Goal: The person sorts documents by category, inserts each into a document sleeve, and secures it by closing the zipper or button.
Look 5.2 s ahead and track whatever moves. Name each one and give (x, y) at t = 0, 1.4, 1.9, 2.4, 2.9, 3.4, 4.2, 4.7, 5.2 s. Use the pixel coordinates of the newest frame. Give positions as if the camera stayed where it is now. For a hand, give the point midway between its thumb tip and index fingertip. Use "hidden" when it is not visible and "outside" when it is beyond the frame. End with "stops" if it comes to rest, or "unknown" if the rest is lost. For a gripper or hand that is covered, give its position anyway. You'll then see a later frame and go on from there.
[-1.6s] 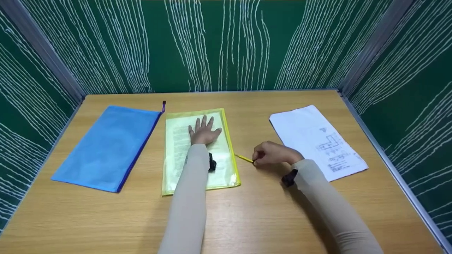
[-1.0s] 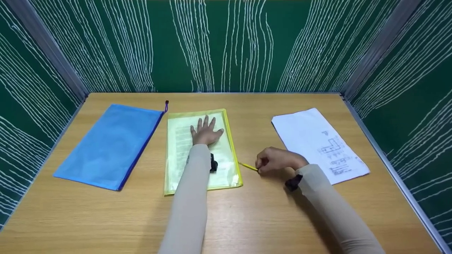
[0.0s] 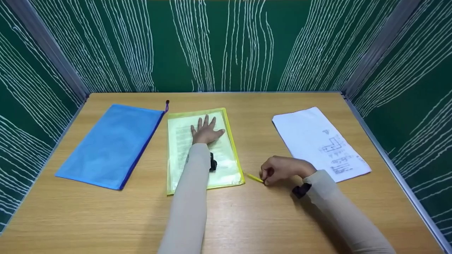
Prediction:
yellow zippered document sleeve: (204, 151) (204, 150) (204, 150) (204, 150) (204, 150) (204, 150) (207, 150) (213, 146) (229, 145)
right hand: (275, 182) (277, 190) (275, 188) (266, 167) (256, 149) (250, 144) (243, 146) (250, 144) (267, 143)

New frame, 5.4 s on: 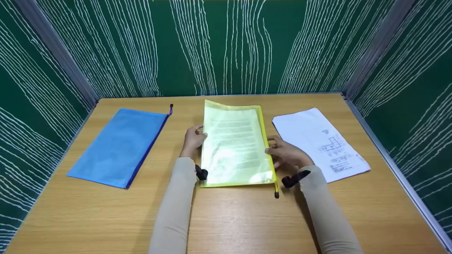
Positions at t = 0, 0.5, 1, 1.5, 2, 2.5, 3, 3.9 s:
yellow zippered document sleeve: (237, 144) (250, 146) (255, 148) stops
left hand: (215, 128) (228, 129) (233, 131) (232, 134) (228, 133) (212, 131) (180, 127) (156, 141)
right hand: (273, 143) (287, 145) (292, 146) (293, 149) (302, 141) (323, 133) (336, 137) (345, 143)

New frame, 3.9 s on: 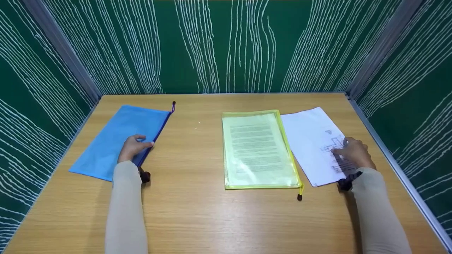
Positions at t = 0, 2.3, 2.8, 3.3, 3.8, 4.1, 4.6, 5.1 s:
blue zippered document sleeve: (124, 144) (133, 144) (142, 146) (154, 147) (166, 147) (172, 147) (178, 148) (179, 147)
white paper with technical drawing: (323, 145) (321, 133) (314, 132) (308, 129) (300, 128) (296, 129) (286, 128) (276, 130)
left hand: (158, 139) (171, 140) (181, 138) (192, 137) (204, 137) (209, 137) (215, 138) (216, 137)
right hand: (348, 144) (359, 139) (351, 137) (345, 135) (335, 133) (330, 133) (321, 132) (309, 134)

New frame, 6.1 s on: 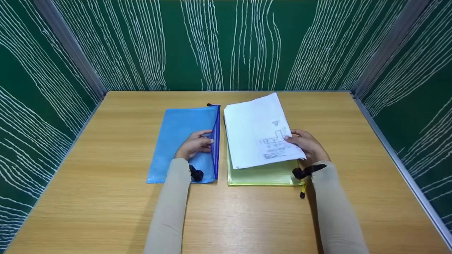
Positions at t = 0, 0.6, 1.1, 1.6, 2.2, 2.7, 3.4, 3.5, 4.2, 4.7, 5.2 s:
white paper with technical drawing: (260, 132) (253, 134) (251, 134) (248, 133) (249, 135) (252, 131) (249, 136) (248, 136) (246, 137) (244, 138) (245, 141)
right hand: (293, 134) (285, 135) (284, 134) (281, 134) (283, 135) (284, 132) (281, 134) (280, 134) (278, 134) (275, 136) (279, 135)

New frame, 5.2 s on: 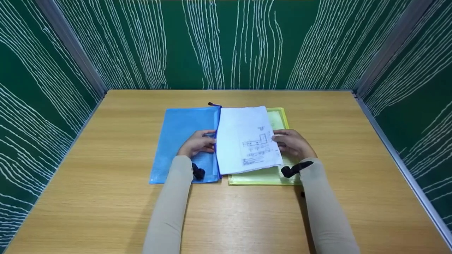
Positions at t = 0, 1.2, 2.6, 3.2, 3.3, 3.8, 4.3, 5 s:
white paper with technical drawing: (246, 140) (239, 138) (235, 137) (235, 137) (234, 138) (229, 140) (226, 141) (226, 141)
right hand: (280, 134) (273, 135) (265, 137) (264, 136) (264, 136) (257, 139) (252, 140) (247, 142)

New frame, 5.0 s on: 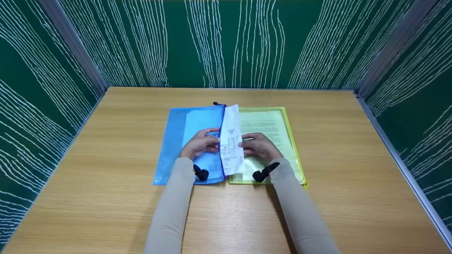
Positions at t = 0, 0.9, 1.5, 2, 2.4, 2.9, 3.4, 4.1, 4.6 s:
right hand: (248, 141) (241, 143) (237, 144) (234, 145) (233, 145) (233, 146) (233, 147) (235, 145) (240, 142)

